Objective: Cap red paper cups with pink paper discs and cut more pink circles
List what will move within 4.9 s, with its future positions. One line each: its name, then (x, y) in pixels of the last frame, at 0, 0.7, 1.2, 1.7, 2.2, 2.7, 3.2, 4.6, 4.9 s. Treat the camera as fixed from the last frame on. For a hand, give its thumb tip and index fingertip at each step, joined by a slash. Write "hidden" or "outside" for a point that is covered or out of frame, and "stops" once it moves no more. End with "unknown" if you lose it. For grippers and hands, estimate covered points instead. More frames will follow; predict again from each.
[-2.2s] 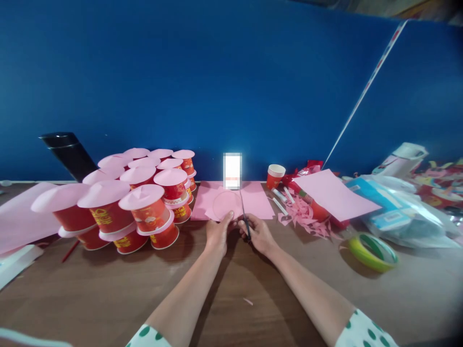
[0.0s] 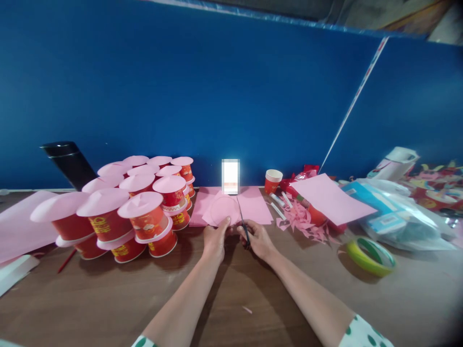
right hand: (238, 230)/(237, 228) (238, 231)/(236, 227) (238, 230)/(237, 227) (238, 230)/(236, 228) (238, 231)/(236, 227) (237, 231)/(235, 228) (238, 231)/(236, 227) (238, 231)/(236, 230) (241, 227)/(244, 219)

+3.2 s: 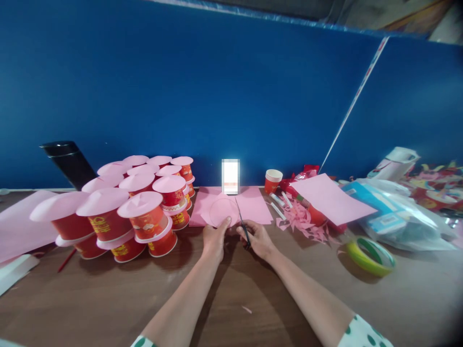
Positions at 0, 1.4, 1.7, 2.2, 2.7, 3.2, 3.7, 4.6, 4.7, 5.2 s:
black-handled scissors: (242, 225) (242, 224) (246, 223) (251, 219) (250, 220) (249, 216) (249, 217) (247, 220) stops
right hand: (238, 230)/(235, 227) (238, 230)/(236, 230) (241, 227)/(244, 219) (247, 220)/(252, 224) (246, 223)/(253, 220) (249, 223)/(250, 220) (245, 223)/(246, 213) (242, 224)/(243, 218) (242, 225)/(243, 218) (241, 226)/(239, 219)

